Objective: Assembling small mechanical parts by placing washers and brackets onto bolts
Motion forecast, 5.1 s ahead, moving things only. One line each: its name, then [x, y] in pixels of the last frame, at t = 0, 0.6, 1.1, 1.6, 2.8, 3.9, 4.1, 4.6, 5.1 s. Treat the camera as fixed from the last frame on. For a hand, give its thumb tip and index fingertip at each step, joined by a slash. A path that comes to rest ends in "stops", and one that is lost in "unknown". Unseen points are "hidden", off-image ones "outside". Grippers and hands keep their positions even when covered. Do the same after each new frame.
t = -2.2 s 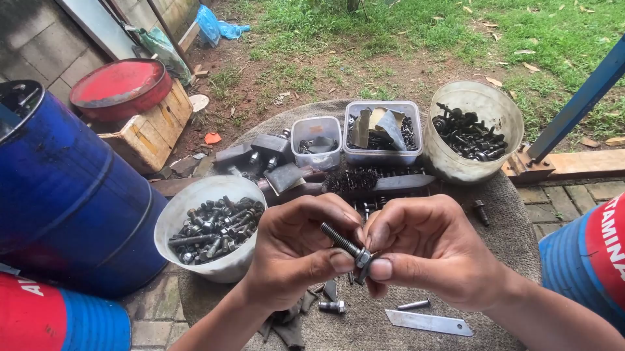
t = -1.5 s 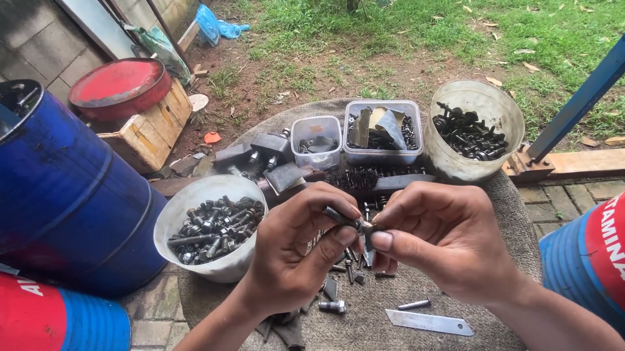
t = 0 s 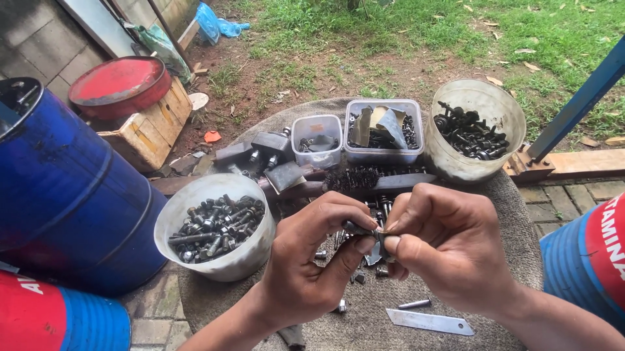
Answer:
small folded piece of gray sandpaper: [385, 244] [383, 239] [383, 232] [379, 237] [380, 240] [382, 239] [382, 239] [398, 228] [378, 240]
right hand: [383, 240]/[402, 241] [385, 233]/[407, 237] [387, 226]/[404, 231] [383, 232]/[404, 236] [385, 232]/[404, 236] [386, 232]/[405, 238] [387, 233]/[406, 240] [403, 225]/[422, 227] [382, 240]/[397, 232]

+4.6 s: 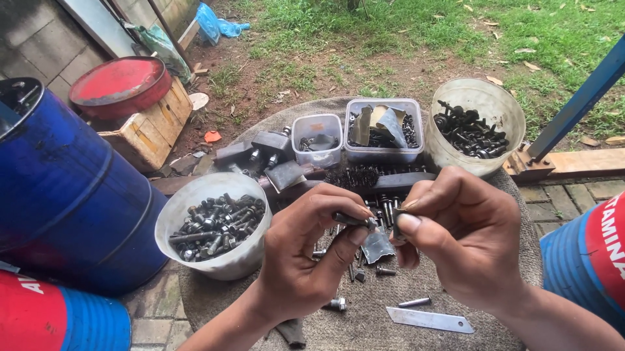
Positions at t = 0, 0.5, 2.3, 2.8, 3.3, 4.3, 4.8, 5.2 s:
threaded hex flange bolt: [354, 221] [353, 222] [364, 234] [369, 216] [372, 188] [364, 198] [367, 201] [370, 206]
small folded piece of gray sandpaper: [397, 224] [378, 237] [382, 220] [386, 203] [389, 187] [385, 207] [387, 214] [389, 219]
right hand: [403, 222]/[422, 223] [382, 236]/[397, 229] [386, 225]/[396, 220] [394, 209]/[401, 208] [400, 184]/[399, 177] [388, 207]/[399, 203] [392, 213]/[404, 207] [394, 218]/[405, 216]

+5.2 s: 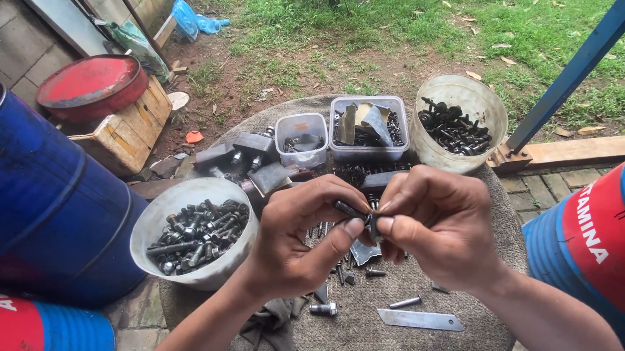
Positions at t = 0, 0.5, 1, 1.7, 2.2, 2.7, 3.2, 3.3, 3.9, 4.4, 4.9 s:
threaded hex flange bolt: [354, 214] [356, 218] [358, 220] [358, 227] [354, 227] [354, 238] [359, 239] [359, 237] [360, 229] [357, 221] [363, 233]
small folded piece of gray sandpaper: [375, 226] [374, 233] [380, 226] [381, 228] [379, 234] [379, 239] [380, 240] [383, 238] [386, 244] [384, 220] [388, 222]
left hand: [360, 226]/[366, 214] [364, 226]/[369, 216] [367, 229]/[370, 218] [370, 231]/[368, 213] [367, 234]/[362, 214] [367, 239]/[364, 226] [368, 247]/[363, 231] [367, 242]/[363, 230] [374, 245]/[367, 219] [367, 229]/[368, 207] [365, 239]/[367, 220]
right hand: [380, 225]/[391, 222] [380, 225]/[397, 224] [384, 221]/[401, 224] [389, 220]/[405, 221] [388, 230]/[402, 227] [386, 229]/[403, 228] [386, 233]/[405, 233] [387, 235]/[406, 232] [394, 237]/[405, 230] [391, 216]/[407, 216] [395, 218]/[415, 219]

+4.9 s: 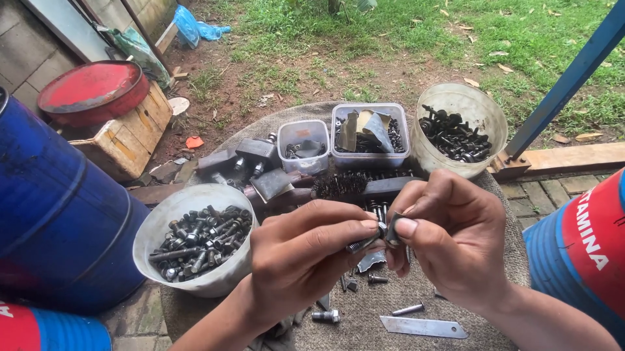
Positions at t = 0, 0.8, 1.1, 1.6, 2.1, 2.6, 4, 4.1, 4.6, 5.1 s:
small folded piece of gray sandpaper: [393, 229] [392, 225] [392, 226] [394, 231] [390, 243] [392, 241] [392, 247] [390, 252] [391, 244] [392, 243]
right hand: [400, 225]/[420, 226] [401, 221]/[420, 224] [401, 219]/[423, 223] [401, 224]/[423, 231] [397, 234]/[419, 236] [396, 238]/[418, 240] [397, 245]/[419, 245] [396, 248]/[419, 248] [396, 245]/[419, 246] [399, 237]/[418, 238]

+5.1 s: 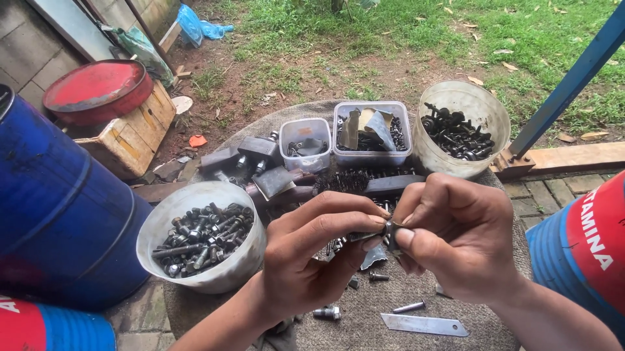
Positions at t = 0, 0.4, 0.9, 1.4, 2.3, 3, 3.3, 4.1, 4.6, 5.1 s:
threaded hex flange bolt: [369, 234] [371, 234] [374, 233] [377, 240] [349, 216] [361, 228] [368, 231] [340, 228] [339, 241] [323, 205]
small folded piece of gray sandpaper: [393, 238] [391, 240] [393, 236] [394, 243] [393, 233] [391, 236] [390, 245] [342, 339] stops
silver utility knife blade: [424, 325] [424, 325] [424, 325] [424, 325] [424, 325] [424, 325] [424, 325] [447, 329] [416, 293] [377, 245]
left hand: [367, 238]/[378, 222] [368, 236]/[381, 224] [369, 235]/[381, 223] [372, 239]/[383, 225] [344, 225]/[351, 211] [349, 231]/[355, 221] [354, 231]/[360, 222] [345, 235]/[352, 228] [343, 252]/[358, 236] [336, 212]/[343, 202]
right hand: [399, 233]/[419, 233] [396, 231]/[418, 236] [396, 231]/[419, 235] [397, 231]/[420, 237] [397, 236]/[408, 226] [397, 238]/[407, 228] [399, 242]/[398, 227] [410, 331]/[411, 306] [404, 317]/[407, 314] [357, 235]/[361, 236]

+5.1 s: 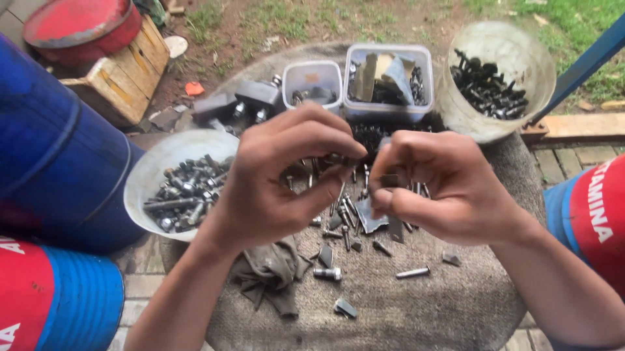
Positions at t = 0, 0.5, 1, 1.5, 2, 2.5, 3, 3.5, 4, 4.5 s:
threaded hex flange bolt: [337, 161] [355, 174] [362, 165] [367, 167] [368, 165] [370, 165] [370, 169] [369, 168] [371, 165] [374, 164]
silver utility knife blade: [394, 210] [390, 169] [389, 166] [391, 166] [388, 172] [389, 171] [389, 172] [386, 177] [389, 164] [391, 163]
left hand: [351, 171]/[362, 158] [373, 182]/[361, 173] [371, 174]/[354, 170] [370, 172]/[357, 175] [368, 170]/[358, 178] [370, 169]/[360, 178] [374, 175]/[359, 179] [374, 173]/[362, 179] [378, 178]/[364, 173] [379, 176]/[374, 160]
right hand: [374, 198]/[379, 199] [392, 193]/[391, 154] [390, 185]/[386, 158] [393, 185]/[392, 163] [395, 185]/[394, 166] [395, 186]/[396, 167] [393, 186]/[394, 169] [393, 185]/[396, 171] [394, 177]/[398, 158] [396, 177]/[399, 156]

